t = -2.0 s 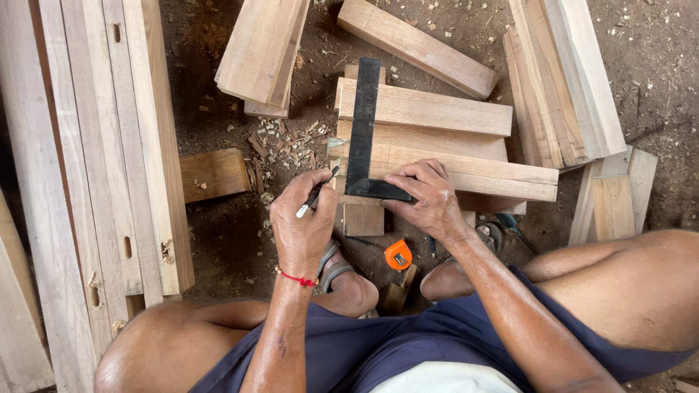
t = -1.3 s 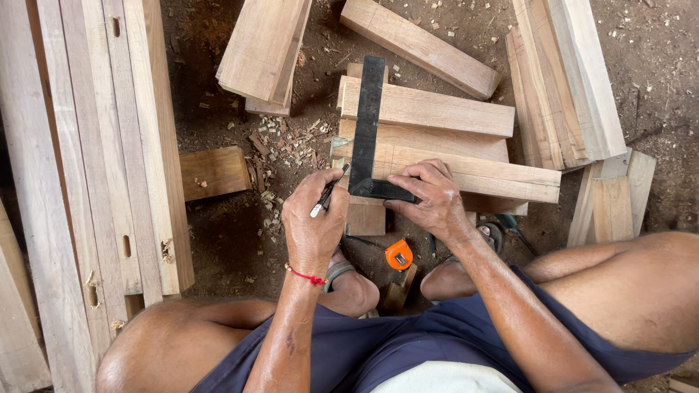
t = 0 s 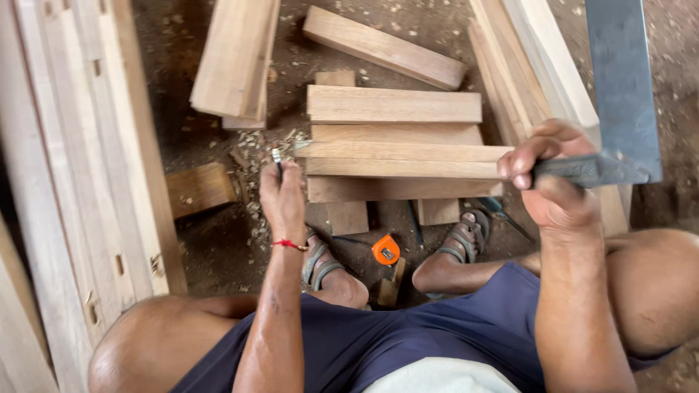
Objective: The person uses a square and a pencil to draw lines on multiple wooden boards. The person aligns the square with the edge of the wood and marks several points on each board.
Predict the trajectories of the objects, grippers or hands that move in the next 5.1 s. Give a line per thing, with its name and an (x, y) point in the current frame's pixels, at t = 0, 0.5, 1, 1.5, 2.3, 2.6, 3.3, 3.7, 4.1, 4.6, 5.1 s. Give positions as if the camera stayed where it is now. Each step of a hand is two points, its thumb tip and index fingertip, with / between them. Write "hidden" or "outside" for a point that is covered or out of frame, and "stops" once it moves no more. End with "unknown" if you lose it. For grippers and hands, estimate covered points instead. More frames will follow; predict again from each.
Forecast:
black metal try square: (626, 120) (547, 167) (581, 181) (584, 153) (380, 143) (379, 138) (377, 140) (376, 140) (376, 143) stops
black pencil with white end: (278, 166) (284, 172) (280, 177) (296, 161) (283, 193) (286, 196) (311, 194) (318, 190) (340, 177) (352, 177) (352, 206)
light wooden board with reddish grain: (413, 168) (408, 174) (423, 174) (424, 154) (430, 160) stops
left hand: (292, 167)/(295, 171) (300, 162)/(302, 175) (306, 181)/(304, 159) (314, 161)/(306, 157) (240, 177)/(288, 170) (277, 189)/(301, 179) (313, 187)/(321, 178) (328, 183)/(329, 172) (355, 176)/(345, 153) (363, 176)/(357, 152) (375, 202)/(371, 219)
right hand: (551, 179)/(548, 140) (523, 168)/(527, 176) (544, 181)/(554, 184) (546, 166)/(553, 164) (400, 203)/(399, 172) (400, 205)/(399, 171) (401, 206)/(398, 173) (401, 206)/(397, 173) (401, 205)/(399, 177) (396, 206)/(394, 178) (393, 200)/(394, 174)

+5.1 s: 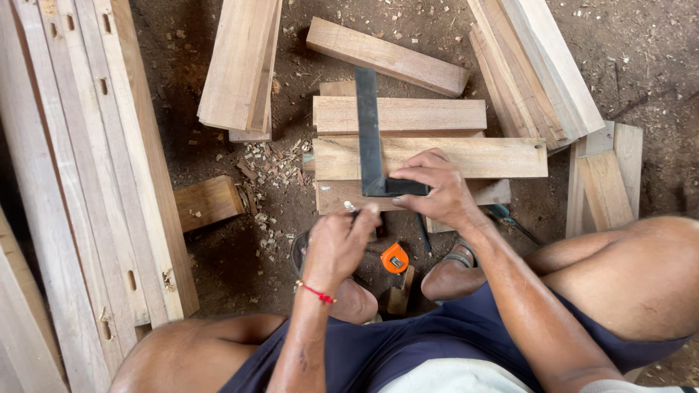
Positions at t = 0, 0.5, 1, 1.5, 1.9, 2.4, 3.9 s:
black metal try square: (370, 150) (401, 135) (463, 151) (480, 157) (481, 156) (478, 154) (524, 184)
black pencil with white end: (353, 212) (408, 179) (608, 226) (521, 247) (512, 254) (513, 247) (525, 235)
light wooden board with reddish grain: (430, 157) (430, 157) (430, 157) (430, 157) (430, 157) (430, 157) (418, 171)
left hand: (375, 207)/(373, 223) (436, 178)/(443, 160) (442, 207)/(465, 180) (441, 218)/(476, 197) (445, 222)/(477, 198) (440, 219)/(472, 199) (398, 204)/(440, 157)
right hand: (395, 203)/(394, 177) (418, 203)/(409, 185) (593, 222)/(572, 217) (506, 240)/(490, 238) (502, 242)/(493, 231) (506, 236)/(505, 229) (519, 224)/(511, 223)

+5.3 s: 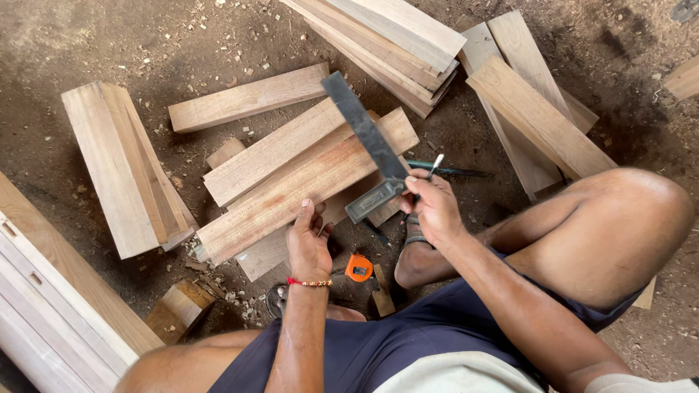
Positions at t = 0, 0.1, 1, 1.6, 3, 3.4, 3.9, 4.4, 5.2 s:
black metal try square: (371, 140) (365, 147) (355, 142) (355, 141) (353, 140) (357, 137) (377, 123) stops
black pencil with white end: (428, 178) (420, 180) (408, 190) (449, 199) (441, 187) (483, 158) (475, 176) (468, 179) (454, 168)
left hand: (306, 201)/(312, 204) (312, 202)/(320, 209) (366, 213)/(369, 168) (365, 212)/(369, 169) (364, 210)/(369, 166) (370, 208)/(374, 161) (390, 194)/(396, 147) stops
right hand: (411, 181)/(403, 183) (402, 185)/(393, 189) (396, 187)/(382, 189) (447, 196)/(435, 192) (426, 186)/(423, 177) (475, 155)/(468, 145) (464, 170)/(458, 165) (456, 173)/(448, 163) (433, 163)/(431, 148)

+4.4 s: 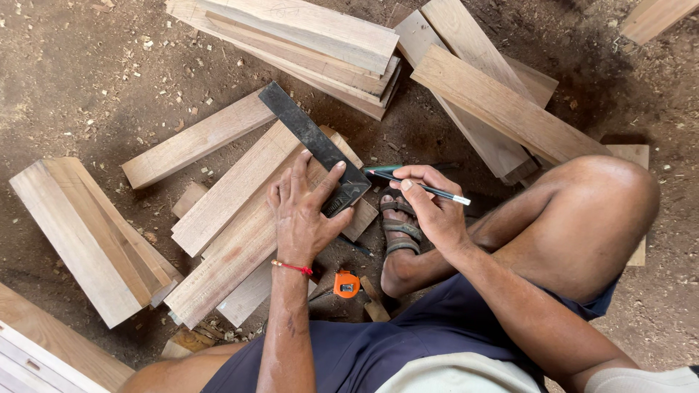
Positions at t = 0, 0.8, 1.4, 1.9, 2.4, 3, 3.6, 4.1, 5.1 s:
black metal try square: (319, 145) (321, 145) (312, 140) (278, 155) (248, 171) (252, 246) (252, 254) stops
black pencil with white end: (418, 187) (401, 180) (409, 177) (333, 179) (290, 236) (234, 347) (216, 385) (228, 361) (243, 328)
left hand: (351, 214)/(344, 169) (351, 212)/(345, 168) (347, 206)/(334, 161) (271, 188)/(273, 168) (265, 214)/(263, 201) (193, 357)/(223, 322) (195, 387)/(212, 361) (219, 358)/(221, 342) (248, 325)/(232, 315)
right hand: (404, 184)/(397, 174) (380, 179)/(376, 163) (394, 185)/(391, 174) (353, 202)/(353, 189) (299, 224)/(292, 201) (310, 271)/(288, 251) (318, 276)/(291, 259) (320, 274)/(291, 257) (323, 278)/(294, 264)

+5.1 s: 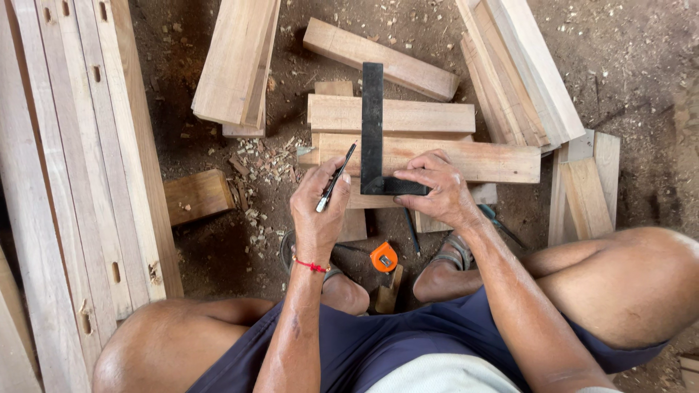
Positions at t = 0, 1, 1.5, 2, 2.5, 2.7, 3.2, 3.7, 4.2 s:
black metal try square: (371, 144) (371, 147) (370, 146) (348, 150) (369, 143) (370, 143) (368, 143) (365, 157) (315, 230)
black pencil with white end: (336, 177) (339, 186) (334, 200) (322, 178) (330, 206) (333, 176) (340, 181) (314, 184) (289, 186)
left hand: (346, 178)/(339, 160) (349, 183)/(349, 167) (341, 192)/(343, 178) (333, 174)/(330, 158) (337, 201)/(342, 192) (343, 173)/(341, 157) (352, 178)/(352, 163) (309, 170)/(291, 168) (304, 177)/(309, 184)
right hand: (397, 206)/(396, 178) (398, 207)/(396, 178) (394, 203)/(392, 175) (380, 210)/(377, 182) (393, 202)/(393, 173) (395, 203)/(395, 174) (393, 203)/(392, 175) (388, 205)/(391, 176) (364, 256)/(349, 233)

